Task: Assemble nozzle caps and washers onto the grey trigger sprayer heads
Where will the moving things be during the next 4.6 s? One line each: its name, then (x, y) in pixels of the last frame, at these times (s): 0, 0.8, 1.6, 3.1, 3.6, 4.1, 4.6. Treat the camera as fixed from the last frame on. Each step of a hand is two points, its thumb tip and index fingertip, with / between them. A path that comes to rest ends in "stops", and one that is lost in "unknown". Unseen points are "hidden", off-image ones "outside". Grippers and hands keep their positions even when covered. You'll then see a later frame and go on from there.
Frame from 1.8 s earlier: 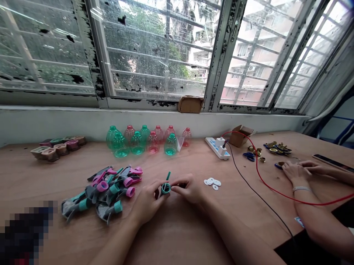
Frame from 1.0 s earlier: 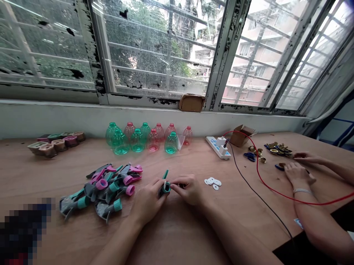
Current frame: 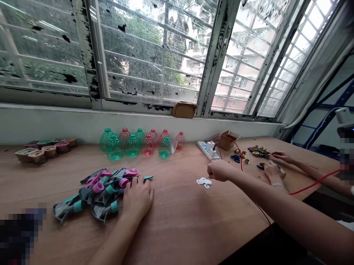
grey sprayer head with teal collar: (144, 180) (138, 186) (138, 186) (138, 186) (138, 186) (140, 184) (148, 183)
slim metal blade tool: hidden (174, 167) (185, 172) stops
left hand: (151, 188)/(149, 186) (170, 211)/(175, 202) (165, 210)/(171, 201) (163, 206)/(171, 199) (163, 207)/(171, 199) (157, 195)/(165, 192) (159, 192)/(166, 190)
right hand: (211, 178)/(212, 179) (178, 172)/(174, 165) (168, 185)/(165, 188) (171, 187)/(165, 189) (171, 188)/(166, 189) (170, 188)/(167, 189) (197, 180)/(196, 180)

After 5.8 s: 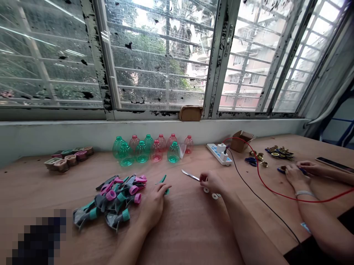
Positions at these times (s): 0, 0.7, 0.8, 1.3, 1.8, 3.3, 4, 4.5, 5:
grey sprayer head with teal collar: (164, 187) (167, 194) (168, 194) (168, 195) (168, 195) (169, 194) (166, 188) (166, 194) (180, 178)
slim metal blade tool: (194, 177) (194, 177) (194, 177) (194, 177) (194, 177) (194, 177) (194, 177) (194, 177) (187, 173)
white ring washer: (202, 183) (171, 194) (171, 195) (170, 196) (169, 196) hidden hidden (168, 195) hidden
left hand: (161, 197)/(172, 187) (165, 203)/(176, 185) (165, 204)/(176, 186) (168, 202)/(176, 186) (167, 203)/(177, 187) (168, 204)/(179, 187) (169, 201)/(180, 189) (166, 202)/(172, 183) (161, 198)/(163, 186)
right hand: (203, 184)/(201, 184) (172, 196)/(172, 193) (171, 197)/(174, 195) (173, 194)/(170, 196) (174, 198)/(172, 198) (172, 197)/(171, 200) (171, 196)/(171, 202) (173, 199)/(169, 191) (183, 183)/(183, 178)

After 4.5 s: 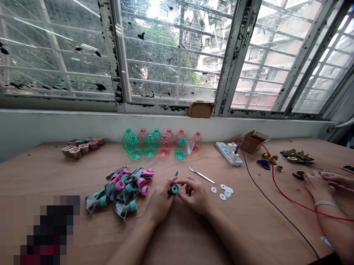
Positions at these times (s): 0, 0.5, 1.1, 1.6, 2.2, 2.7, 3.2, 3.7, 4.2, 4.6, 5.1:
grey sprayer head with teal collar: (174, 188) (187, 174) (197, 169) stops
grey sprayer head with pink collar: (142, 191) (143, 189) (150, 186) (158, 183) (173, 185) (177, 190) (176, 191) (176, 191) (176, 191) (177, 189) (187, 171)
grey sprayer head with pink collar: (142, 181) (142, 181) (142, 181) (142, 181) (142, 181) (142, 181) (142, 181) (142, 181) (142, 181) (142, 181) (145, 189)
slim metal blade tool: (201, 174) (195, 169) (209, 169) (213, 171) stops
white ring washer: hidden hidden hidden (215, 190) (189, 189) (180, 191) (178, 192) (179, 191) (179, 190) (179, 189) hidden
left hand: (172, 196)/(179, 178) (167, 191)/(170, 180) (168, 193)/(174, 184) (169, 196)/(175, 187) (171, 193)/(180, 183) (178, 195)/(184, 186) (179, 196)/(183, 191) (178, 197)/(184, 191) (178, 196)/(183, 190) (177, 195)/(182, 179) (172, 190)/(173, 183)
right hand: (179, 194)/(176, 185) (190, 179)/(190, 174) (209, 174)/(208, 172) (213, 186)/(212, 184) (188, 191)/(188, 190) (180, 191)/(180, 189) (180, 193)/(178, 192) (180, 192)/(177, 195) (180, 192)/(177, 194) (179, 194)/(176, 185) (189, 176)/(190, 170)

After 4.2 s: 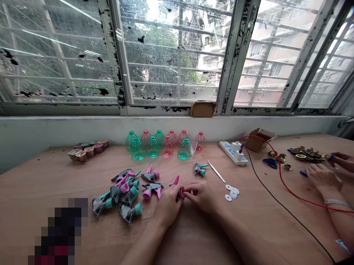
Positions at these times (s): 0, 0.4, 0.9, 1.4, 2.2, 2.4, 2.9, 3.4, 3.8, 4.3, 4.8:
grey sprayer head with pink collar: (180, 191) (181, 189) (191, 171) stops
grey sprayer head with pink collar: (151, 190) (151, 190) (148, 189) (146, 186) (174, 190) (174, 192) (178, 193) stops
left hand: (182, 197)/(187, 191) (181, 195)/(185, 180) (175, 190)/(177, 183) (168, 188)/(167, 184) (172, 187)/(178, 187) (167, 190)/(178, 189) (176, 198)/(183, 194) (177, 196)/(180, 194) stops
right hand: (184, 193)/(181, 194) (183, 194)/(180, 185) (193, 176)/(193, 170) (213, 175)/(217, 175) (201, 193)/(200, 189) (182, 199)/(181, 197) (183, 193)/(183, 191) (184, 195)/(186, 191) (181, 195)/(183, 191) (182, 194)/(180, 192) (182, 192)/(177, 193)

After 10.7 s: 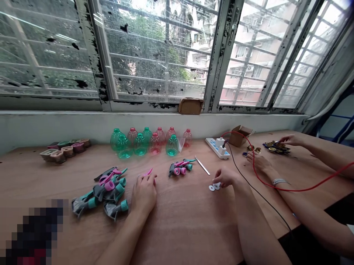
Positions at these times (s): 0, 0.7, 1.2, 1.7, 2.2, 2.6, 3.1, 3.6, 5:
grey sprayer head with pink collar: (144, 177) (149, 177) (157, 183) (165, 189) stops
white ring washer: (215, 185) (193, 185) (173, 185) (168, 189) (167, 190) hidden hidden hidden hidden
left hand: (152, 183)/(156, 176) (154, 179)/(154, 172) (160, 188)/(163, 178) (169, 194)/(174, 187) (168, 194)/(174, 186) stops
right hand: (212, 184)/(215, 181) (178, 180)/(178, 179) (171, 185)/(171, 184) (169, 190)/(168, 186) (168, 189)/(167, 189) (169, 190)/(167, 190) (168, 190)/(166, 190) (168, 191)/(164, 191) (170, 195)/(166, 194)

